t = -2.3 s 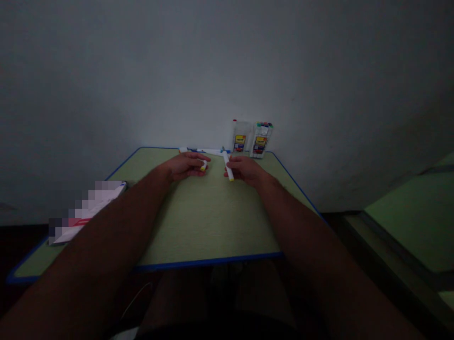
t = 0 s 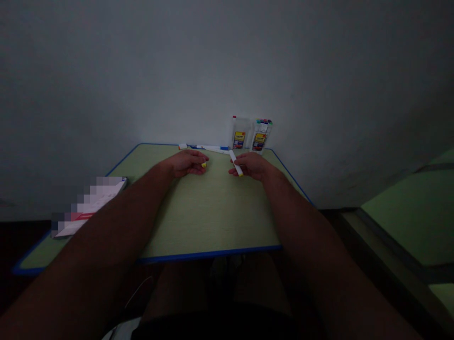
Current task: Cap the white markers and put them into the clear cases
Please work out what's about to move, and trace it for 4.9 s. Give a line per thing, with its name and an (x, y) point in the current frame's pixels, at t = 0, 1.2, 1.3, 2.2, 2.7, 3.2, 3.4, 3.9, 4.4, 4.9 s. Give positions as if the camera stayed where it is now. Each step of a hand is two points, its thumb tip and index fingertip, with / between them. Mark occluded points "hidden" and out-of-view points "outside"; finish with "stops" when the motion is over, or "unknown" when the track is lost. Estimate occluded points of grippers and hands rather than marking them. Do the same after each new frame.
white marker with yellow end: (236, 163) (236, 161) (236, 162) (233, 163) (228, 165) (227, 167) (227, 168) (226, 168) (226, 169) (221, 159)

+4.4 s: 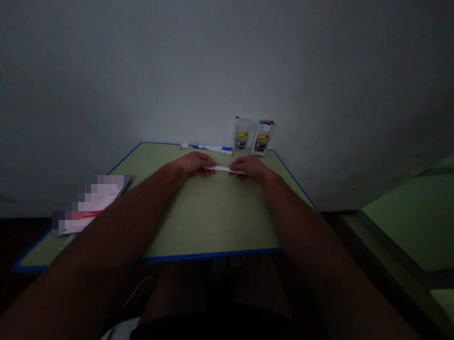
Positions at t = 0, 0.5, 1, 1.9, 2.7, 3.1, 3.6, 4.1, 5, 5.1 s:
white marker with yellow end: (228, 169) (223, 160) (223, 159) (229, 159) (228, 159) (227, 159) (227, 159) (226, 158) (238, 173) (237, 175)
white marker cap with yellow top: (211, 168) (205, 160) (205, 160) (212, 153) (208, 158) (208, 157) (208, 158) (207, 157) (217, 162) (217, 162)
left hand: (216, 166)/(214, 167) (205, 159)/(206, 160) (207, 158)/(206, 159) (217, 159)/(217, 154) (212, 162)/(212, 162) (212, 162)/(213, 163) (211, 161)/(212, 162) (211, 161)/(212, 161) (220, 167)/(221, 163) (221, 168)/(222, 164)
right hand: (229, 168)/(230, 169) (230, 167)/(231, 160) (229, 164)/(231, 157) (239, 165)/(237, 163) (240, 160)/(239, 159) (240, 160)/(240, 159) (239, 160)/(239, 159) (238, 160)/(238, 158) (232, 167)/(236, 169) (230, 169)/(234, 170)

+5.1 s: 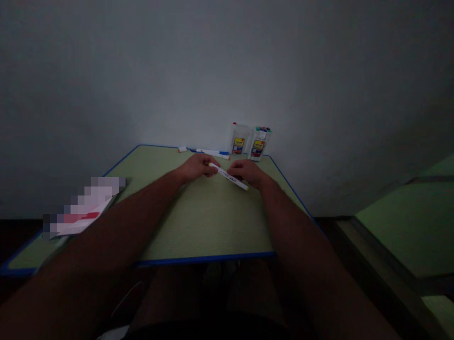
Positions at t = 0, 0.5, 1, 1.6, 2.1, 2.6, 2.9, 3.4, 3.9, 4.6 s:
white marker with yellow end: (233, 179) (234, 183) (231, 177) (233, 174) (244, 148) (250, 110) (247, 121) (240, 135) hidden hidden
white marker cap with yellow top: (214, 166) (217, 166) (232, 155) (241, 154) (252, 126) (262, 90) hidden hidden hidden hidden
right hand: (226, 173)/(231, 174) (224, 174)/(225, 171) (230, 168)/(229, 150) (238, 154)/(240, 149) (252, 124)/(254, 120) (262, 90)/(261, 87) (251, 105)/(251, 104) (244, 125)/(242, 124) (242, 127)/(240, 127) (243, 128)/(238, 126)

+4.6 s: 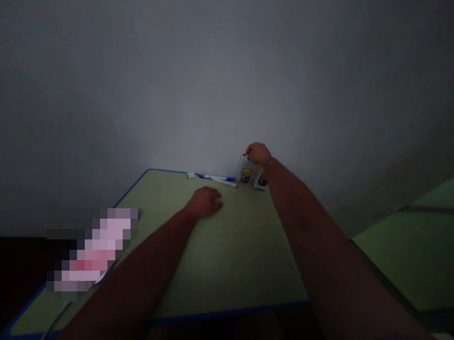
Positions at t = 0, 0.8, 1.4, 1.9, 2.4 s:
left hand: (222, 203)/(221, 196) (222, 203)/(221, 196) (222, 203)/(221, 197) (218, 200)/(215, 194) (204, 192)/(198, 190)
right hand: (251, 158)/(246, 155) (250, 158)/(247, 155) (251, 156)/(249, 153) (234, 170)/(232, 172) (227, 190)/(225, 184)

